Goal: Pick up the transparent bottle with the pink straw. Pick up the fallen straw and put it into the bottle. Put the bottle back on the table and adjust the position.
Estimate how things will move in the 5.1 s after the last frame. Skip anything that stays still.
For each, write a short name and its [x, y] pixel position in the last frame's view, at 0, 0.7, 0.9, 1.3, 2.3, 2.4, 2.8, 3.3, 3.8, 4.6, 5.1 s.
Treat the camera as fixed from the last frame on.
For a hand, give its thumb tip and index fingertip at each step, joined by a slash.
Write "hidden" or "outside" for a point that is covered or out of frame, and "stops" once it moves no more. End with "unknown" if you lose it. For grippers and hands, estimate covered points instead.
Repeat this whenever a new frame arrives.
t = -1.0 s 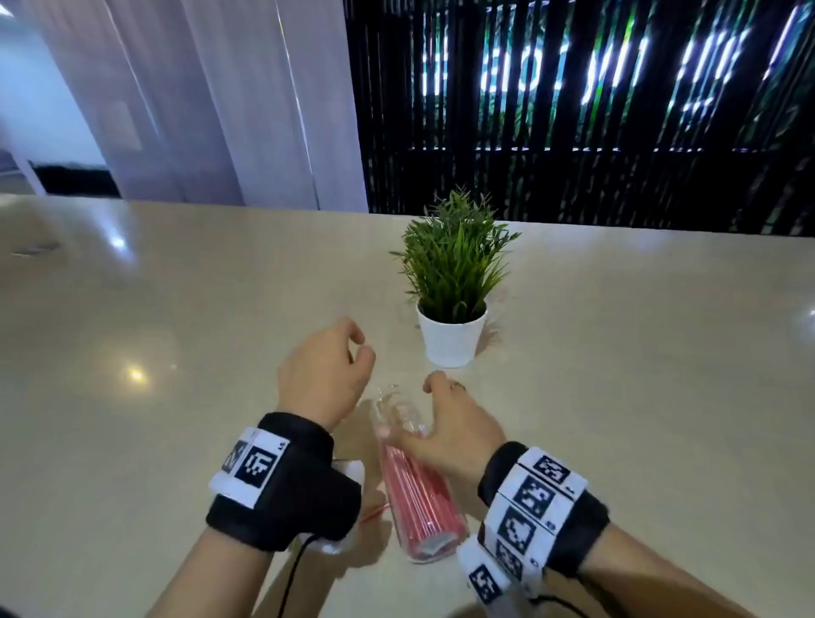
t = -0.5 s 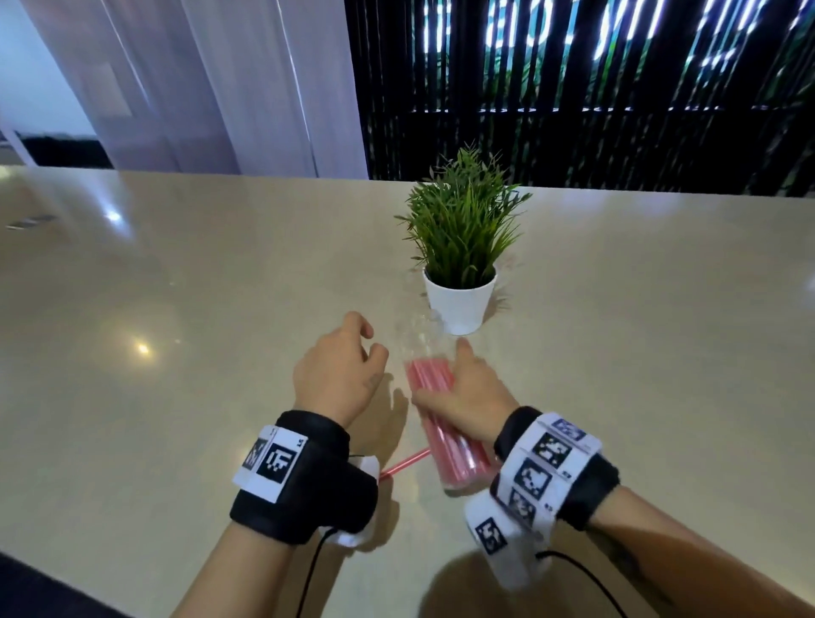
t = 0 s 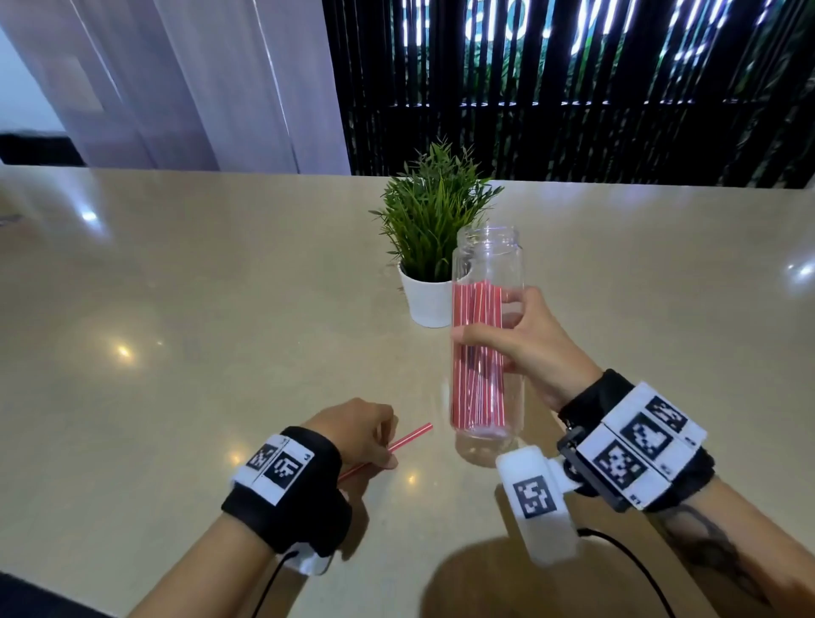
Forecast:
transparent bottle of pink straws: [488, 338] [501, 335] [504, 335] [511, 337] [500, 360] [501, 358] [502, 354] [503, 348] [513, 316] [425, 287] [357, 256]
single pink straw: [387, 450] [391, 452] [386, 453] [384, 358] [462, 115] [485, 125] [506, 206] hidden hidden hidden hidden
left hand: [397, 462]/[385, 442] [383, 450]/[384, 450] [389, 446]/[390, 435] [387, 347]/[387, 350] [454, 141]/[454, 141] [473, 147]/[471, 147] [501, 203]/[487, 225] [486, 212]/[486, 247] [503, 289]/[475, 234] [446, 328]/[416, 247] [379, 290]/[339, 235]
right hand: [450, 330]/[486, 292] [485, 317]/[496, 287] [486, 320]/[499, 291] [486, 323]/[499, 293] [471, 354]/[493, 302] [473, 353]/[494, 301] [470, 345]/[496, 297] [470, 340]/[496, 292] [483, 304]/[506, 263] [426, 307]/[430, 261] [371, 283]/[361, 249]

